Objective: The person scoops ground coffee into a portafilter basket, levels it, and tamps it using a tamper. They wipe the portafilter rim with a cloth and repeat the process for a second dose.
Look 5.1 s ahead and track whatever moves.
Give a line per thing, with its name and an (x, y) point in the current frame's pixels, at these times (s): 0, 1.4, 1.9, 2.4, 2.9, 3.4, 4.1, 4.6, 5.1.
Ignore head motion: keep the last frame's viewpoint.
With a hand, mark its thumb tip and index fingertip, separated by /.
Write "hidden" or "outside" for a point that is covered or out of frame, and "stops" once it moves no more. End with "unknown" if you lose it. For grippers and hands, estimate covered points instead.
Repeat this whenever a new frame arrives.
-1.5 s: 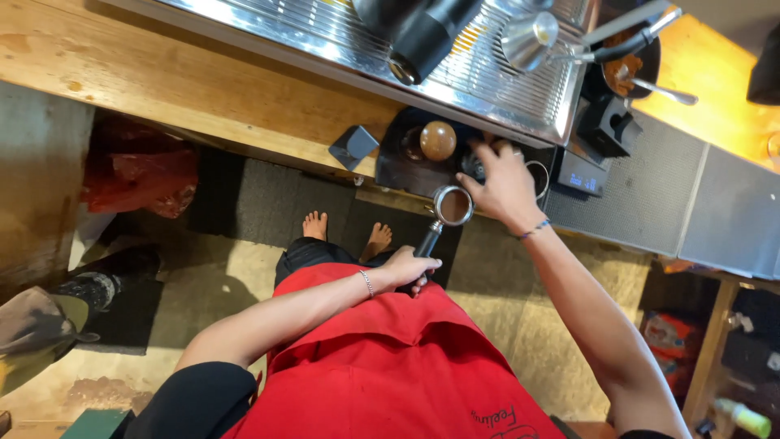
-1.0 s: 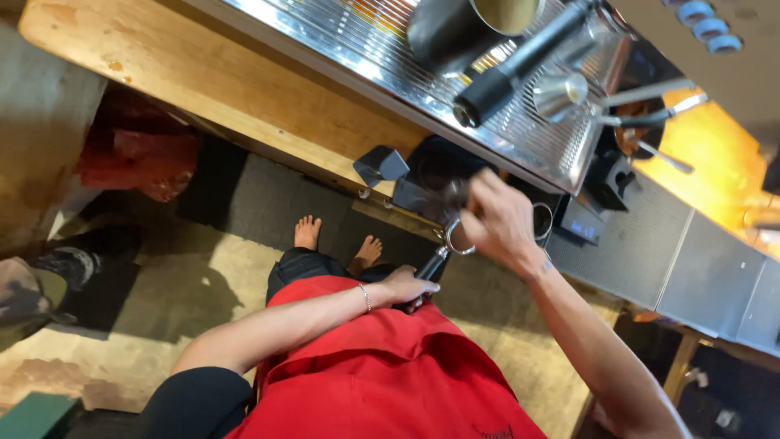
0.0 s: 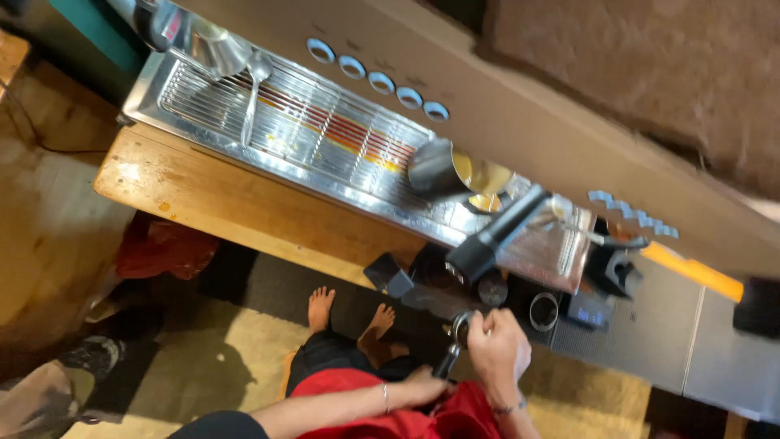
black-handled portafilter: (455, 345) (374, 356) (291, 360) (321, 168) (223, 81) (272, 161) (268, 137) stops
black-handled portafilter: (500, 232) (500, 232) (500, 232) (500, 232) (500, 232) (500, 232) (500, 232) (500, 232) (439, 198)
wooden-handled tamper: (470, 327) (458, 278) stops
large steel pitcher: (453, 171) (453, 171) (453, 171) (453, 171) (453, 171) (453, 171) (380, 131) (294, 55) (294, 55)
left hand: (453, 391)/(446, 400) (416, 425)/(415, 391) (308, 317)/(307, 299) (253, 189)/(247, 231) (169, 188)/(190, 220) (342, 39)/outside (318, 12)/outside outside outside
right hand: (478, 315)/(486, 336) (361, 409)/(372, 409) (308, 397)/(318, 394) (285, 198)/(295, 190) (241, 61)/(271, 66) (322, 132)/(323, 119) (432, 171)/(420, 188) (402, 207)/(425, 176) (482, 166)/(472, 200)

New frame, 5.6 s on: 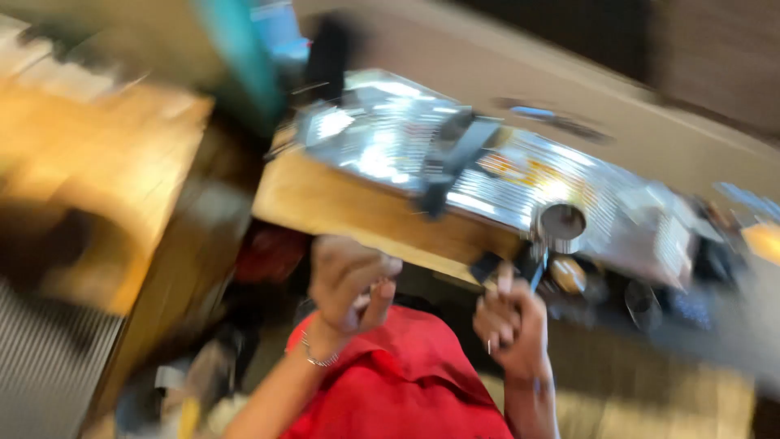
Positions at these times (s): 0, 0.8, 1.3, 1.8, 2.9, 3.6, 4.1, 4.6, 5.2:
black-handled portafilter: (548, 244) (194, 422) (172, 410) (171, 403) outside outside outside outside (450, 426)
brown and yellow cloth: (201, 384) (160, 429) outside outside outside outside outside (157, 416) outside
left hand: (386, 286)/(395, 267) (190, 404)/(180, 409) outside outside outside outside outside (218, 413)/(196, 408) outside/(446, 435)
right hand: (499, 290)/(505, 292) (226, 437)/(236, 433) (210, 410)/(212, 393) (211, 407)/(215, 393) outside outside outside outside outside/(411, 432)

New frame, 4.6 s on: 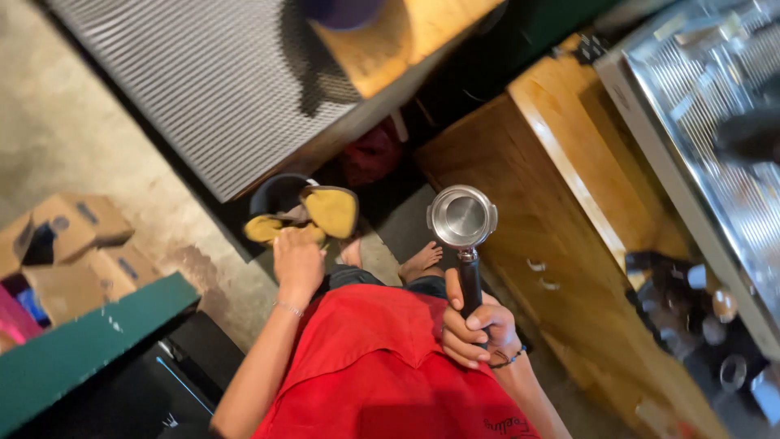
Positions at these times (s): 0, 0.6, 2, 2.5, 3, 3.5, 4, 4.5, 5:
black-handled portafilter: (466, 248) (636, 350) outside outside outside outside stops
brown and yellow cloth: (307, 217) (468, 261) hidden hidden hidden hidden hidden hidden hidden
metal dosing ring: (732, 372) (732, 372) outside outside outside outside stops
left hand: (324, 252)/(305, 237) (626, 371)/(614, 354) outside outside outside outside outside outside outside
right hand: (469, 327)/(463, 305) (541, 356)/(539, 346) outside outside outside outside outside outside outside

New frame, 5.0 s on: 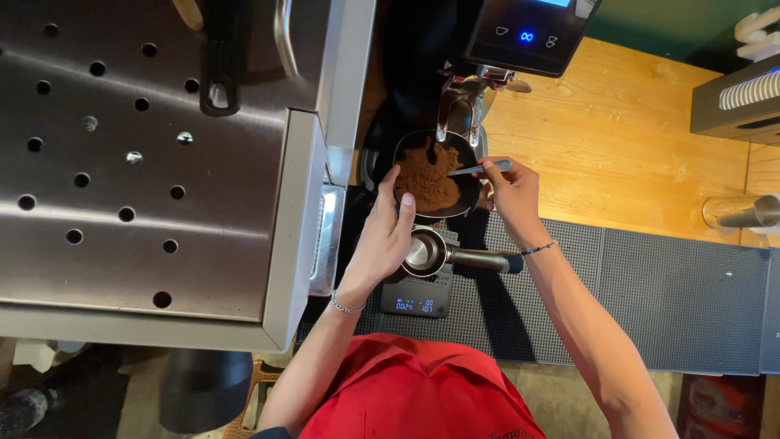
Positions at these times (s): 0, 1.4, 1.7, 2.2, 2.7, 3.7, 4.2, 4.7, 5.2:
metal spoon: (475, 168) (469, 246) (493, 181) (491, 180) (486, 230) (485, 238) (480, 234) (486, 179) (475, 184)
left hand: (410, 192)/(398, 161) (383, 317)/(375, 338) (386, 317)/(371, 338) (387, 315)/(374, 335) (386, 314)/(378, 330) (386, 315)/(373, 334) (388, 318)/(370, 337) stops
right hand: (486, 163)/(478, 164) (507, 266)/(496, 264) (528, 187)/(523, 178) (512, 174)/(506, 172) (525, 218)/(520, 213) (522, 242)/(514, 234) (532, 240)/(525, 236) (522, 182)/(517, 174) (521, 212)/(547, 209)

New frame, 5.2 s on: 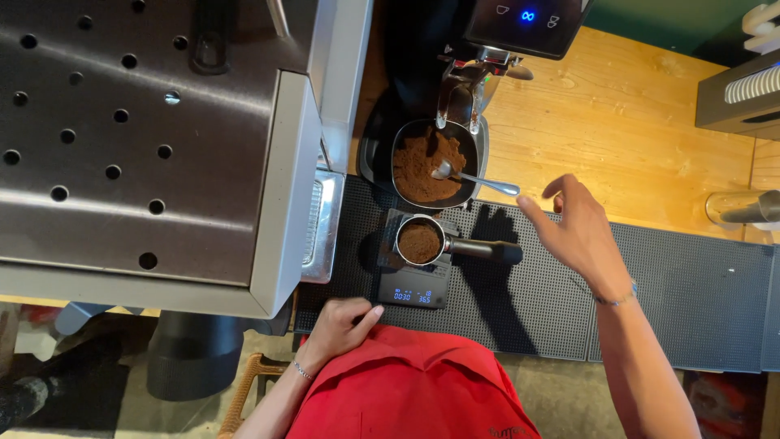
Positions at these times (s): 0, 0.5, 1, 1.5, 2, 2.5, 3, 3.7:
black-handled portafilter: (447, 245) (445, 244) (446, 247) (436, 313) (303, 376) (243, 365) (264, 344) (251, 349)
metal dosing ring: (419, 240) (419, 240) (424, 234) (426, 285) (299, 352) (244, 339) (236, 343) (226, 373)
left hand: (381, 309)/(361, 328) (379, 311)/(360, 326) (382, 316)/(361, 326) (379, 322)/(356, 332) (266, 380)/(256, 400) (196, 409)/(204, 400) (276, 385)/(271, 394) (265, 390)/(268, 392)
right hand: (519, 200)/(545, 198) (454, 267)/(470, 257) (455, 270)/(474, 274) (432, 339)/(443, 346) (296, 394)/(314, 384) (244, 374)/(246, 387) (224, 367)/(266, 346) (213, 384)/(253, 339)

